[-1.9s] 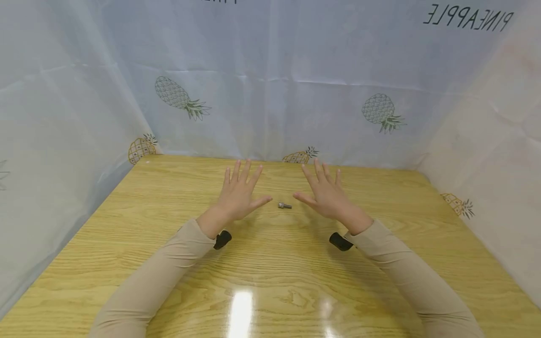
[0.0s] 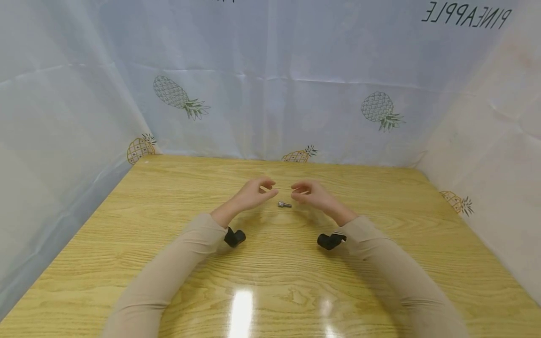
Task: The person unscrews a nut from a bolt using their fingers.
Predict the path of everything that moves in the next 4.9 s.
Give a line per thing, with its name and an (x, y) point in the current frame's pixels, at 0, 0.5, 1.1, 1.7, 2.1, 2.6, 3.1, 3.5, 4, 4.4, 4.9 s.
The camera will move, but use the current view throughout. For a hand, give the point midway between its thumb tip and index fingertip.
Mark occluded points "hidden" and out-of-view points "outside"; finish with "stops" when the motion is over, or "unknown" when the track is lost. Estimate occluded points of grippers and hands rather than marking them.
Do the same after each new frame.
small metal bolt: (285, 205) (285, 205) (285, 205) (284, 206) (284, 206) (284, 205) (285, 201) (285, 196) (286, 191) stops
small metal nut: (282, 205) (282, 205) (282, 205) (282, 206) (282, 206) (283, 205) (283, 201) (283, 196) (284, 191) stops
left hand: (276, 188) (279, 196) (283, 202) (280, 207) (279, 209) (280, 205) (281, 204) (282, 196) (283, 192) stops
right hand: (291, 192) (290, 201) (288, 205) (289, 209) (288, 210) (288, 206) (290, 203) (290, 198) (292, 194) (286, 192) (285, 193)

